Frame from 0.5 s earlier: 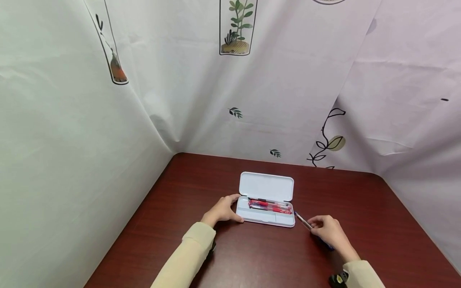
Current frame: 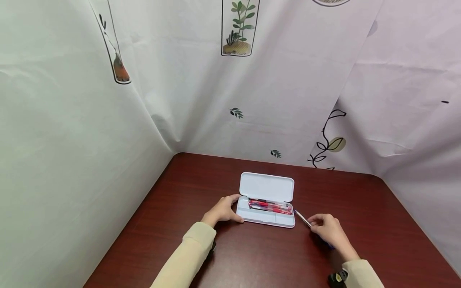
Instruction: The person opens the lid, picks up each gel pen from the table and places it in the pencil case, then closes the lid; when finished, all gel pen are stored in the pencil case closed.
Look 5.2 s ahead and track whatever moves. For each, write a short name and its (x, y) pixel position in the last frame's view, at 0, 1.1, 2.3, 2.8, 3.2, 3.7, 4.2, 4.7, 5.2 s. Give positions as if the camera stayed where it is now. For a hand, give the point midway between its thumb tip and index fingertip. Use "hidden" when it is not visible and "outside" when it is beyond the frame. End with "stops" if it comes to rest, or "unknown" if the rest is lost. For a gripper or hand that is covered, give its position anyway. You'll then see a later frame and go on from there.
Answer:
blue gel pen: (313, 229) (291, 210) (268, 205) stops
right hand: (310, 228) (290, 213) (269, 209) (266, 205) (272, 196) (270, 187) (267, 176) (266, 179) (267, 189)

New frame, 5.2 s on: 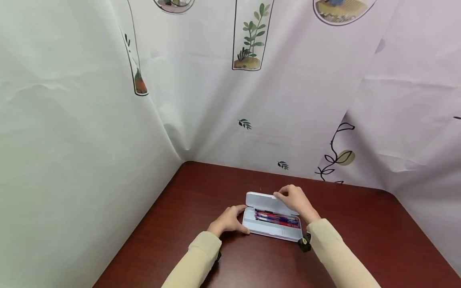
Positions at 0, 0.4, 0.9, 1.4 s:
right hand: (274, 198) (274, 209) (271, 225) (271, 230)

